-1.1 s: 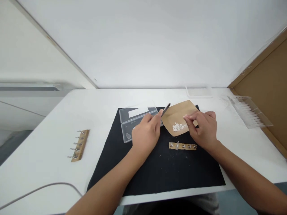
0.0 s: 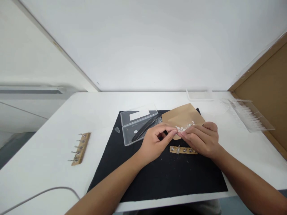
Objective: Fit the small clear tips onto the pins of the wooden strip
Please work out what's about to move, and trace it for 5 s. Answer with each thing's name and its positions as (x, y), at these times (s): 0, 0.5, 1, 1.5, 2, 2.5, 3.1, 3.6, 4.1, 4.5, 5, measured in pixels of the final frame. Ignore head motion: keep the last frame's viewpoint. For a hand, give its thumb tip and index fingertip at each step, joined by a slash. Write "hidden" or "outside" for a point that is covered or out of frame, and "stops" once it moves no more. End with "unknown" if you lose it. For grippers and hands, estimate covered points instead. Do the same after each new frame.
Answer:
clear nail tip: (178, 132) (180, 135) (181, 137) (180, 137) (181, 142) (182, 143) hidden hidden hidden hidden hidden
left hand: (177, 131)/(179, 133) (182, 137)/(179, 133) (184, 139)/(176, 135) (183, 140)/(174, 135) (186, 145)/(176, 139) (186, 144)/(177, 139) (183, 152)/(182, 151) (182, 152)/(183, 152) (183, 154)/(184, 152) (184, 159)/(182, 153) (183, 156)/(182, 153)
right hand: (183, 134)/(190, 140) (181, 138)/(190, 144) (177, 139)/(185, 135) (177, 143)/(183, 138) (180, 151)/(186, 144) (182, 151)/(188, 144) (185, 157)/(190, 150) stops

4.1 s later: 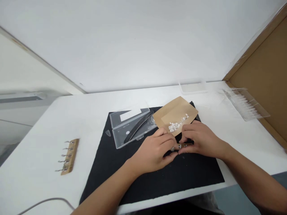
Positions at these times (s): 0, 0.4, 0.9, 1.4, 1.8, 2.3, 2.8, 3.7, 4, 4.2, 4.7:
clear nail tip: (108, 133) (108, 133) (108, 133) (108, 133) (108, 133) (108, 133) hidden hidden (100, 109) (143, 113) (172, 133)
left hand: (177, 151)/(178, 149) (179, 157)/(177, 150) (178, 153)/(176, 150) (178, 152)/(180, 149) (179, 152)/(179, 151) (180, 159)/(181, 150) (136, 120)/(139, 119) (111, 132)/(106, 133) (102, 110)/(103, 113) (141, 113)/(140, 115) (172, 134)/(170, 130)
right hand: (178, 153)/(184, 144) (179, 152)/(185, 145) (178, 152)/(185, 145) (178, 152)/(185, 145) (177, 150)/(184, 146) (178, 151)/(186, 146) (178, 153)/(185, 146) (181, 153)/(182, 142) (181, 147)/(183, 140) (181, 135)/(183, 136) (175, 142)/(175, 137)

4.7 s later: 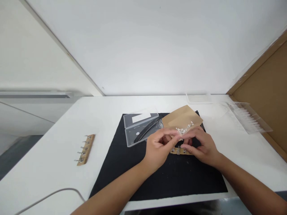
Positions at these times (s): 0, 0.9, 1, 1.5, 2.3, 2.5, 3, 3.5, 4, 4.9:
black nail file: (147, 129) (147, 129) (147, 129) (151, 122) (161, 120) (167, 124) (177, 127) (178, 128) (179, 129) (179, 130)
clear nail tip: (181, 135) (184, 138) (183, 136) (190, 126) (187, 128) (186, 128) (188, 125) (188, 123) stops
left hand: (181, 136)/(179, 133) (182, 142)/(185, 141) (178, 138)/(181, 137) (150, 125)/(144, 126) (162, 123)/(161, 122) (167, 129)/(166, 126) (174, 131)/(176, 128) (176, 132)/(179, 128) (177, 133)/(180, 129) (177, 132)/(180, 131)
right hand: (182, 145)/(182, 140) (185, 140)/(184, 140) (188, 137)/(188, 138) (192, 130)/(190, 128) (190, 131)/(187, 130) (188, 132)/(186, 131) (191, 130)/(187, 128) (191, 126)/(188, 128) (190, 126)/(190, 129) (188, 124)/(190, 129)

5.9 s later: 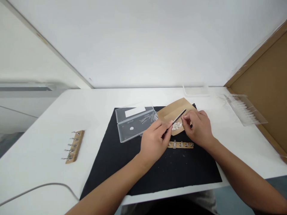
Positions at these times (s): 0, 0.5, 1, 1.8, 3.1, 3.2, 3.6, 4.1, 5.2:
black nail file: (174, 121) (172, 120) (172, 122) (171, 121) (171, 121) (171, 120) (153, 110) (148, 114) (145, 121)
clear nail tip: (182, 117) (184, 117) (181, 116) (178, 118) (174, 122) (177, 119) (181, 120) (178, 126) (178, 133)
left hand: (172, 126)/(175, 123) (171, 124)/(170, 117) (172, 124)/(174, 122) (173, 124)/(174, 122) (172, 124)/(174, 121) (171, 124)/(173, 121) (151, 115)/(153, 112) (154, 117)/(152, 120) (179, 135)/(178, 130)
right hand: (183, 118)/(187, 123) (185, 118)/(188, 122) (181, 118)/(183, 121) (180, 118)/(183, 123) (178, 120)/(181, 125) (178, 121)/(181, 125) (181, 121)/(188, 125) (180, 126)/(186, 133) (178, 137)/(183, 143)

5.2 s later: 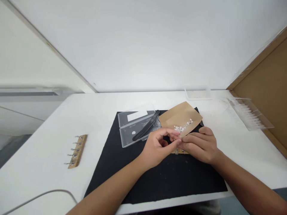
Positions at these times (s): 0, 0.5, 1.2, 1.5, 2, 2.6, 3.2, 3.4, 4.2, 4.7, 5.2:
clear nail tip: (181, 139) (180, 138) (176, 135) (177, 135) (178, 135) (179, 134) (179, 135) (179, 135) (177, 136) stops
left hand: (181, 141)/(180, 135) (180, 139)/(179, 138) (177, 134)/(178, 135) (177, 135)/(178, 135) (175, 137)/(179, 136) (177, 139)/(178, 135) (178, 137)/(180, 136) (177, 137)/(179, 135) (172, 137)/(177, 138) (172, 136)/(175, 139) (174, 137)/(178, 139)
right hand: (180, 142)/(185, 149) (177, 140)/(183, 140) (178, 137)/(180, 136) (179, 136)/(181, 136) (181, 135)/(181, 135) stops

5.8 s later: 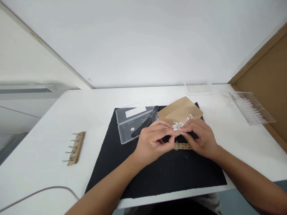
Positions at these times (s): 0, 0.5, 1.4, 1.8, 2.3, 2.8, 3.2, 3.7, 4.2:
clear nail tip: (177, 132) (178, 132) (183, 127) (179, 131) (180, 132) (180, 132) (181, 135) (181, 134) (191, 143)
left hand: (174, 134)/(178, 136) (173, 136)/(175, 139) (171, 127)/(175, 126) (177, 132)/(179, 130) (179, 133)/(175, 130) (180, 134)/(175, 129) (182, 136)/(176, 133) (183, 138)/(175, 137) (179, 142)/(179, 142)
right hand: (182, 131)/(180, 132) (183, 132)/(183, 133) (186, 126)/(186, 128) (181, 134)/(185, 138) (184, 135)/(186, 140) (185, 135)/(182, 137) (180, 137)/(184, 138) (178, 138)/(182, 134) (190, 153)/(193, 140)

